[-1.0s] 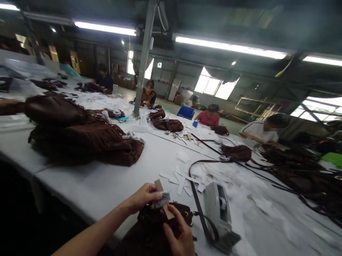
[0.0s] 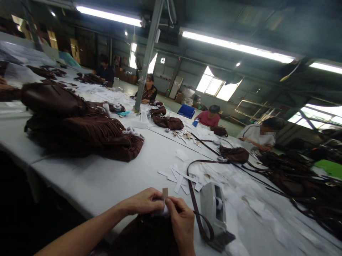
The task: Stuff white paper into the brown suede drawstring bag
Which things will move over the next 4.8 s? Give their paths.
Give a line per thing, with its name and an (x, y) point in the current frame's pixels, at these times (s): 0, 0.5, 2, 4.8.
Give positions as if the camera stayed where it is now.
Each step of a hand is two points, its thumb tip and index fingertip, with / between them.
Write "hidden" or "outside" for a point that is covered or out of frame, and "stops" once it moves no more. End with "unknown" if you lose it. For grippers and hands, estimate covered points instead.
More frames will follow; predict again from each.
left hand: (161, 207)/(164, 209) (161, 197)/(161, 203) (161, 202)/(164, 202) unknown
right hand: (167, 199)/(167, 199) (166, 207)/(163, 195) (169, 198)/(172, 183) unknown

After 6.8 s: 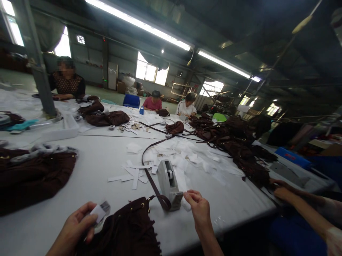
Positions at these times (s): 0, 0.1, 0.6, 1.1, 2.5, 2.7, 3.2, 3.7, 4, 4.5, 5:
brown suede drawstring bag: (126, 232) (127, 232) (119, 240) (107, 247) (98, 250) (100, 250) (101, 248) (103, 249) (101, 251) (131, 231) (134, 227)
white and brown paper strip: (99, 212) (99, 212) (98, 209) (97, 207) (95, 208) (98, 207) (98, 212) (98, 213) (99, 211) (92, 209) (100, 207)
piece of clear tape: (182, 193) (181, 196) (178, 202) (134, 212) (98, 212) (100, 212) (99, 214) (98, 213) (100, 210) hidden hidden
left hand: (100, 210)/(98, 209) (100, 210)/(98, 209) (98, 208)/(97, 209) (95, 208)/(94, 208) (95, 203)/(93, 208) (96, 204)/(96, 207) (93, 207)/(92, 213) (94, 209)/(96, 214) (96, 209)/(96, 213) (91, 208)/(92, 210) (95, 211)/(95, 207)
right hand: (184, 192)/(182, 196) (183, 197)/(182, 201) (179, 200)/(178, 203) (129, 222)/(130, 225) (97, 209)/(99, 221) (100, 211)/(100, 219) (101, 212)/(101, 217) (101, 212)/(99, 215) (103, 208)/(103, 210) (94, 213)/(91, 213) (92, 219)/(89, 219)

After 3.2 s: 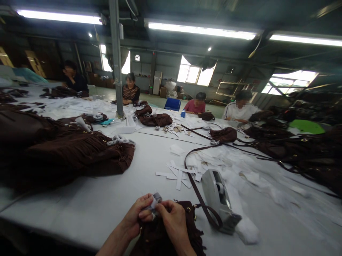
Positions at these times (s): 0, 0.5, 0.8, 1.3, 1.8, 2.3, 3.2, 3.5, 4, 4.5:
brown suede drawstring bag: (159, 236) (160, 237) (159, 239) (184, 235) (188, 233) (186, 225) (185, 226) (159, 239) (158, 238) (164, 237)
white and brown paper strip: (154, 202) (154, 203) (155, 201) (151, 197) (158, 199) (161, 199) (160, 196) (146, 187) (148, 194) (142, 188)
left hand: (153, 196)/(151, 201) (154, 198)/(154, 203) (155, 199)/(154, 203) (152, 196)/(150, 198) (155, 200)/(154, 197) (160, 199)/(153, 188) (158, 189)/(160, 190) (147, 185)/(146, 187) (144, 182)/(152, 190) (139, 196)/(137, 188)
right hand: (157, 203)/(157, 208) (158, 203)/(155, 206) (159, 201)/(158, 202) (154, 202)/(151, 200) (155, 206)/(152, 205) (158, 209)/(153, 200) (161, 208)/(159, 200) (185, 209)/(184, 203) (181, 221)/(181, 214) (202, 226)/(202, 220)

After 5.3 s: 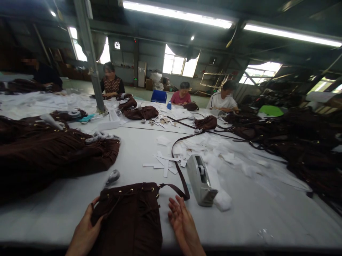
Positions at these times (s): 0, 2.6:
brown suede drawstring bag: (130, 220) (173, 174)
left hand: (105, 208)/(101, 195) (178, 165)/(177, 168)
right hand: (181, 199)/(177, 197) (238, 209)/(237, 201)

